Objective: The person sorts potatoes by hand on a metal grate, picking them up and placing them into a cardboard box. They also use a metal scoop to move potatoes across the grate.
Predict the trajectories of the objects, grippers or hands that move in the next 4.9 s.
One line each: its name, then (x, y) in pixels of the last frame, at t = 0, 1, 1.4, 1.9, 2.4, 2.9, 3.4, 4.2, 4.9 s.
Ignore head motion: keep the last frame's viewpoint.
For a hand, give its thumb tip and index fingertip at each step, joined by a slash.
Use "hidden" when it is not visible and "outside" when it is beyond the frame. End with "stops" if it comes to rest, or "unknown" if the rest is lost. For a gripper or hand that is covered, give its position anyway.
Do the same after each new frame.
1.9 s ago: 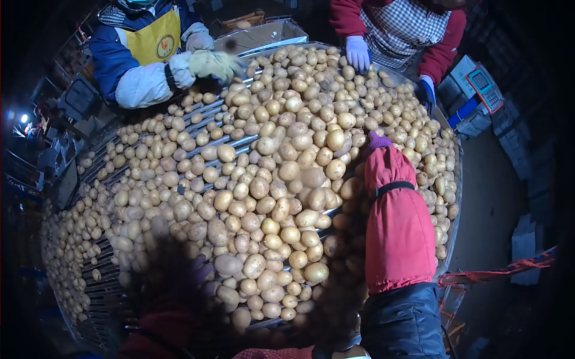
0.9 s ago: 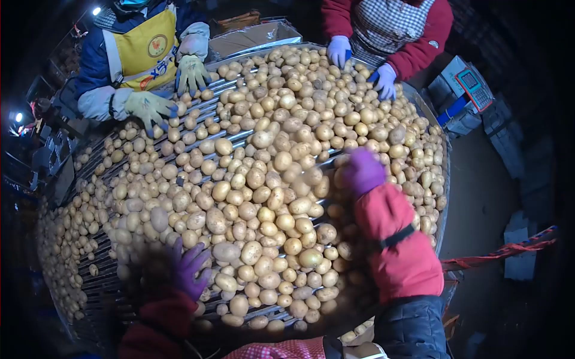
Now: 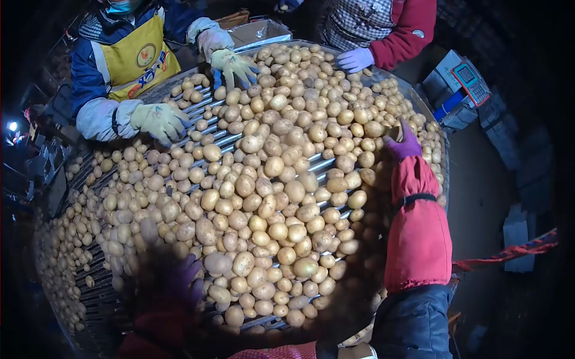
pair of brownish potatoes: (395, 135) outside hidden hidden hidden hidden hidden hidden hidden
oval yellow potato: hidden hidden hidden hidden (365, 180) (411, 331) hidden hidden hidden
left hand: (201, 284)/(200, 267) (196, 279)/(199, 266) (195, 259)/(200, 248) (199, 285)/(198, 271) (198, 284)/(197, 270) (195, 282)/(196, 266) (192, 270)/(194, 255) (197, 284)/(197, 268) (197, 280)/(196, 264)
right hand: (387, 142)/(401, 123) outside outside outside/(399, 351) (351, 202)/(355, 181) (426, 329)/(414, 320) (454, 343)/(453, 329) (341, 241)/(340, 228) (283, 223)/(278, 198)

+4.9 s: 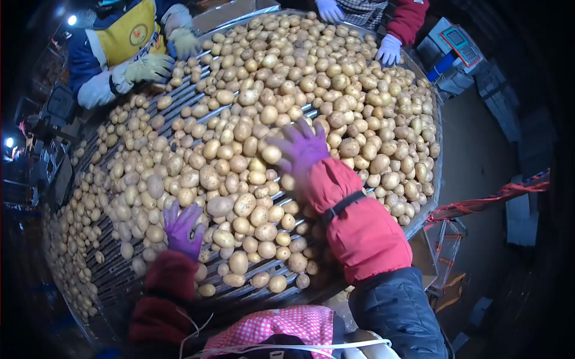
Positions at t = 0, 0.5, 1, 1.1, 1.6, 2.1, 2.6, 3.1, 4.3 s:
pale oval potato: hidden (393, 165) (395, 168) (398, 179) hidden hidden hidden hidden hidden
round yellow potato: hidden hidden hidden hidden hidden hidden hidden (251, 138) (356, 315)
left hand: (201, 226)/(200, 209) (201, 227)/(201, 210) (198, 221)/(194, 203) (198, 219)/(194, 200) (197, 219)/(192, 201) (246, 265)/(238, 241) (199, 266)/(189, 245) (199, 264)/(189, 243) (292, 304)/(307, 294)
right hand: (280, 161)/(273, 138) (385, 171)/(393, 151) (417, 159)/(387, 160) (418, 171)/(392, 167) (383, 273)/(394, 257) (230, 235)/(222, 212) (278, 124)/(285, 104) (245, 156)/(251, 132) (367, 307)/(363, 298)

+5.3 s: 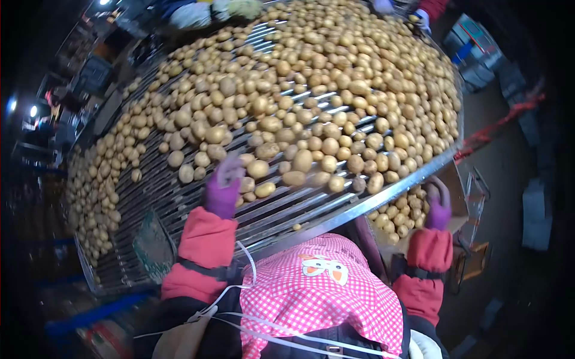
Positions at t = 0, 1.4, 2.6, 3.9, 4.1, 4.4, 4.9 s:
large tan potato: hidden (292, 158) (303, 141) (366, 169) (340, 159) (325, 164) (393, 205)
left hand: (243, 178)/(236, 157) (269, 175)/(265, 152) (288, 134)/(302, 139) (362, 180)/(357, 141) (348, 170)/(341, 141) (322, 153)/(327, 141) (392, 215)/(400, 184)
right hand: (429, 196)/(431, 187) (320, 181)/(314, 163) (300, 148)/(304, 129) (392, 153)/(379, 137) (390, 143)/(375, 133) (349, 151)/(349, 135) (382, 205)/(392, 188)

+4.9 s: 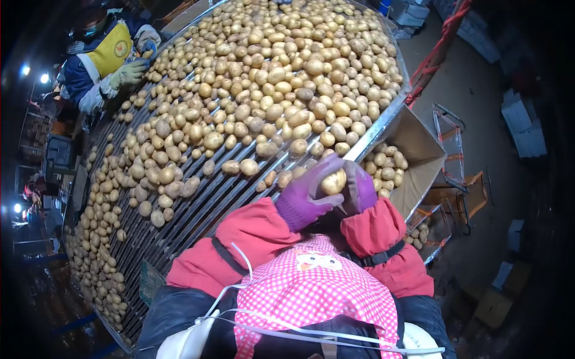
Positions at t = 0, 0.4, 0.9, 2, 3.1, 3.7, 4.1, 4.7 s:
handful of small potatoes: hidden hidden hidden (247, 130) (307, 154) (462, 144) hidden hidden
small tan potato: hidden hidden hidden hidden hidden (278, 150) (364, 133) (446, 157)
left hand: (337, 191)/(335, 156) (370, 186)/(364, 162) (214, 190)/(206, 174) (216, 146)/(211, 135) (271, 194)/(273, 172) (278, 150)/(276, 141) (369, 146)/(366, 128) (376, 158)/(364, 138)
right hand: (332, 183)/(335, 162) (432, 179)/(428, 171) (304, 149)/(286, 130) (249, 133)/(249, 124) (317, 130)/(297, 129) (474, 143)/(466, 139) (416, 138)/(403, 129) (451, 156)/(452, 149)

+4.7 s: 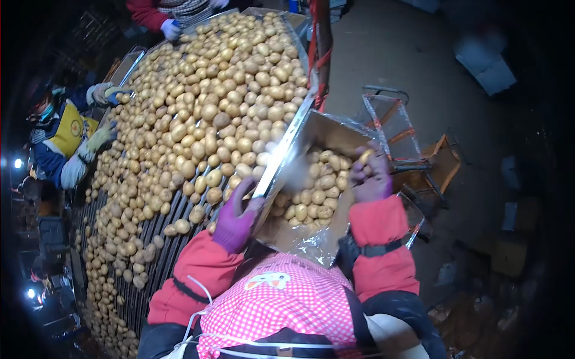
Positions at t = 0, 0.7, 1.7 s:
small tan potato: (366, 158) (419, 230) hidden
left hand: (261, 202)/(251, 180) (244, 215)/(240, 196) (161, 255)/(149, 245)
right hand: (371, 155)/(372, 145) (419, 225)/(417, 219) (203, 175)/(187, 163)

